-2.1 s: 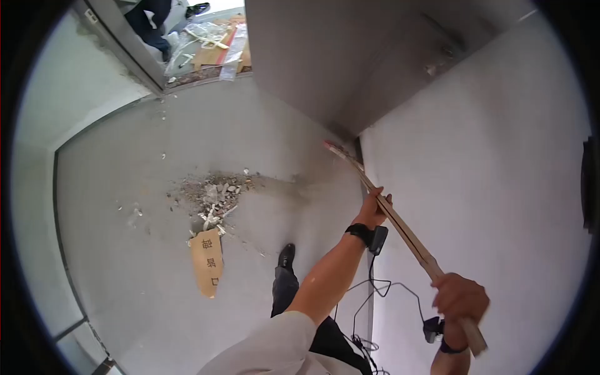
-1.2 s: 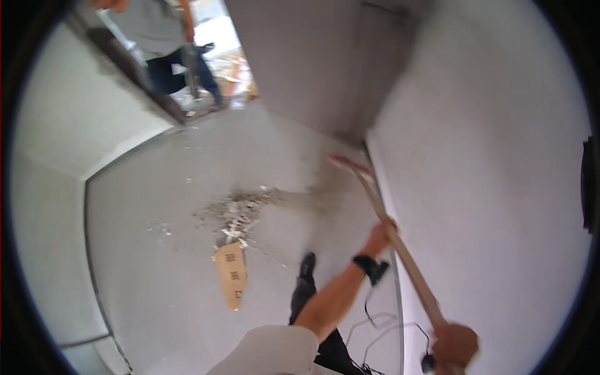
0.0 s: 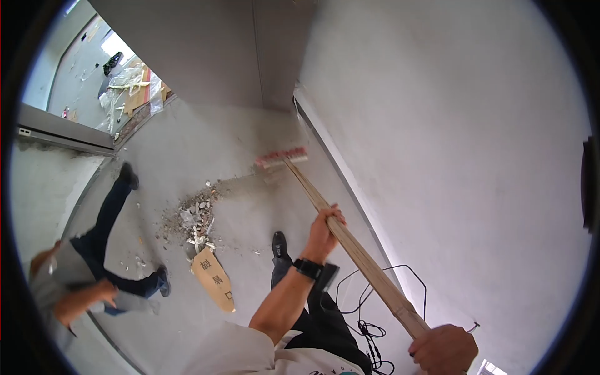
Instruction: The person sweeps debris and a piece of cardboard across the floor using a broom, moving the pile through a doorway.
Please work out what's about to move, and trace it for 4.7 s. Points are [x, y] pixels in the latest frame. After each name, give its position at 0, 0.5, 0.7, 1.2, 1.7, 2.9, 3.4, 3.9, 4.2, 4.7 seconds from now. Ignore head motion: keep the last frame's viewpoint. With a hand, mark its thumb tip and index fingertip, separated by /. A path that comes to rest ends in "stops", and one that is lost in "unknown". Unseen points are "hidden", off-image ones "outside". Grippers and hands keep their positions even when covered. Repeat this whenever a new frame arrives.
bamboo-handled broom with pink bristles: [330, 218] [363, 255] [378, 266] [389, 275] [387, 283] [381, 290] [368, 299] [424, 352] [411, 356] [421, 359]
left hand: [333, 211]/[337, 206] [366, 244]/[367, 241] [378, 254]/[379, 250] [380, 261]/[381, 264] [384, 268]/[382, 268] [393, 277]/[391, 282] [360, 275]/[357, 278] [416, 329]/[414, 331] [394, 329]/[391, 330] [411, 330]/[408, 332]
right hand: outside/[435, 369] outside outside outside outside unknown

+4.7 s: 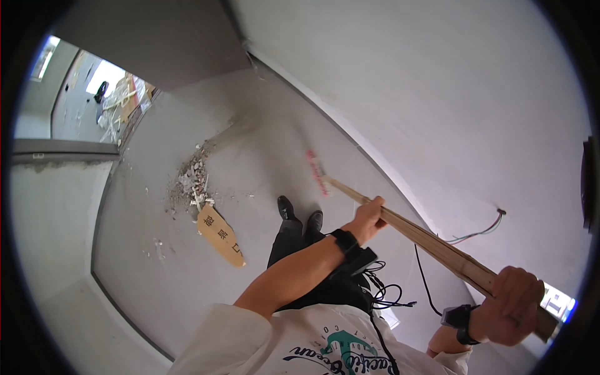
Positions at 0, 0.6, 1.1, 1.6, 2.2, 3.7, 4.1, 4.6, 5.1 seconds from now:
bamboo-handled broom with pink bristles: [383, 214] [206, 173] [174, 186] [213, 211] [257, 236] [293, 296] [214, 312] [258, 339] [256, 345]
left hand: [383, 199]/[381, 204] [256, 149]/[262, 152] [227, 132]/[236, 131] unknown
right hand: [530, 303]/[513, 311] [102, 216]/[133, 247] [60, 235]/[70, 248] unknown

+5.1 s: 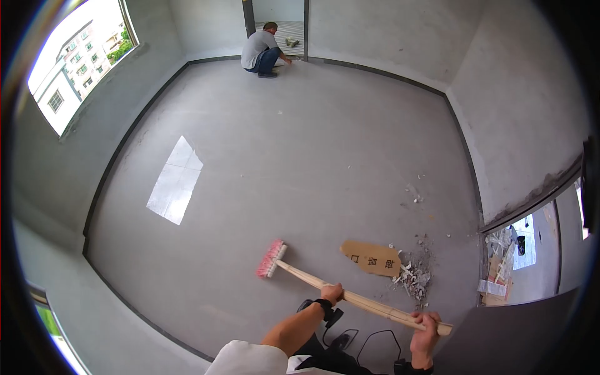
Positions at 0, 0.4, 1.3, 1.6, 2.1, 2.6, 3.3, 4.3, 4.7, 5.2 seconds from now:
bamboo-handled broom with pink bristles: [339, 292] [402, 296] [425, 325] [456, 320] [412, 339] [462, 331] [445, 350] outside outside outside
left hand: [341, 285]/[340, 291] [401, 291]/[396, 299] [414, 317]/[411, 320] [446, 313]/[444, 317] [395, 332]/[391, 334] [450, 329]/[449, 331] [413, 363]/[410, 367] outside outside outside
right hand: [428, 317]/[424, 321] [469, 340]/[464, 340] [502, 339]/[497, 343] [521, 347]/[516, 350] [487, 349]/[482, 353] [518, 363]/[515, 361] [520, 355]/[509, 360] unknown

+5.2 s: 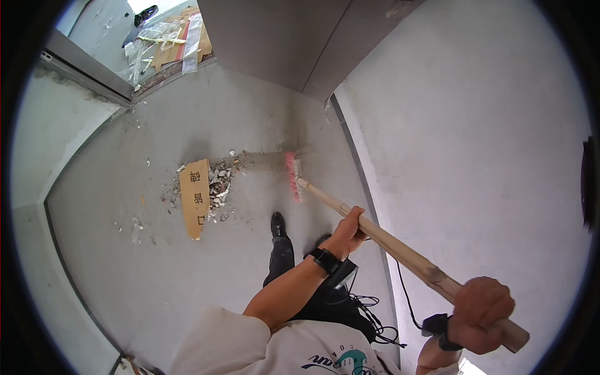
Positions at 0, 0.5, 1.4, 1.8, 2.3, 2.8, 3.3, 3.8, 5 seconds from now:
bamboo-handled broom with pink bristles: [358, 220] [325, 173] [287, 156] [282, 192] [300, 183] [336, 202] [351, 201] [400, 200] [431, 290]
left hand: [364, 208]/[364, 215] [335, 163]/[334, 170] [303, 140]/[300, 145] [299, 182]/[296, 188] [310, 168]/[313, 176] [337, 194]/[338, 201] [353, 195]/[350, 198] [387, 200]/[389, 201] [411, 275]/[410, 276]
right hand: [480, 328]/[478, 329] [387, 263]/[394, 245] [300, 259]/[330, 239] [421, 371]/[427, 337] [354, 307]/[374, 281] [494, 363]/[482, 344] [458, 268]/[449, 266] [514, 319]/[510, 321] [462, 366]/[452, 364]

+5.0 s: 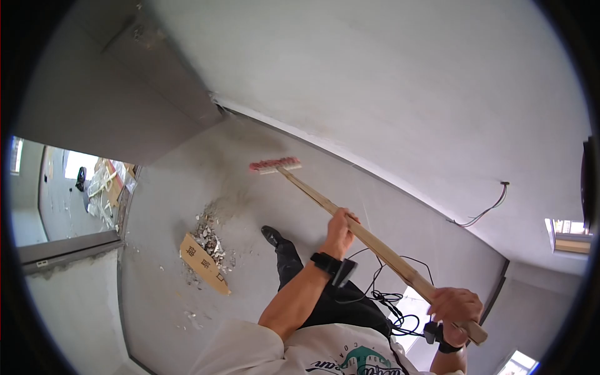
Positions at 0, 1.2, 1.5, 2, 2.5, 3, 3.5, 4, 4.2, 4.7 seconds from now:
bamboo-handled broom with pink bristles: [347, 220] [311, 223] [305, 213] [255, 226] [366, 243] [266, 238] [181, 223] [142, 243] [132, 240] [132, 193]
left hand: [346, 209]/[348, 211] [329, 211]/[328, 213] [330, 201]/[329, 203] [280, 214]/[281, 217] [386, 225]/[383, 225] [302, 220]/[297, 223] [239, 190]/[244, 190] [184, 214]/[188, 216] [177, 209]/[183, 210] [177, 160]/[185, 159]
right hand: [453, 329]/[444, 319] [340, 346]/[357, 340] [315, 367]/[342, 359] [318, 355]/[338, 346] [454, 374]/[452, 368] [268, 350]/[310, 343] [83, 335]/[106, 337] [70, 279]/[81, 271] [53, 289]/[62, 278] [49, 234]/[56, 217]

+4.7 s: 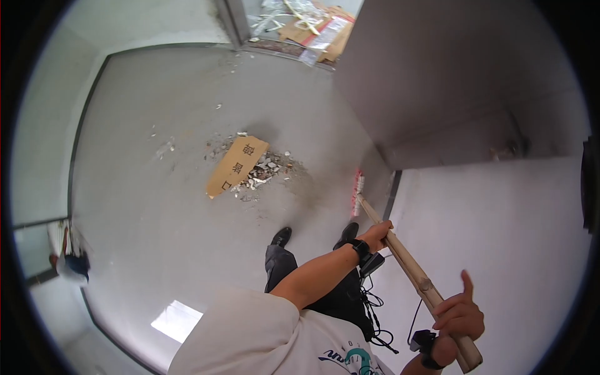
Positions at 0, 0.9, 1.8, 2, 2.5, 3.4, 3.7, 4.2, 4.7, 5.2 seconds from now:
bamboo-handled broom with pink bristles: [390, 238] [329, 307] [344, 211] [333, 186] [351, 239] [348, 212] [313, 161] [308, 204] [311, 249] [322, 237]
left hand: [392, 225]/[391, 228] [318, 260]/[322, 258] [345, 187]/[343, 188] [334, 160]/[327, 162] [344, 219]/[343, 218] [337, 193]/[337, 189] [302, 143]/[305, 141] [308, 175]/[310, 173] [324, 208]/[330, 204] [335, 197]/[338, 195]
right hand: [448, 344]/[451, 335] [529, 291]/[511, 295] [408, 164]/[408, 153] [408, 88]/[403, 91] [355, 175]/[361, 174] [359, 147]/[365, 143] [328, 7]/[337, 16] [292, 140]/[309, 136] [259, 355]/[309, 318] [453, 324]/[431, 288]

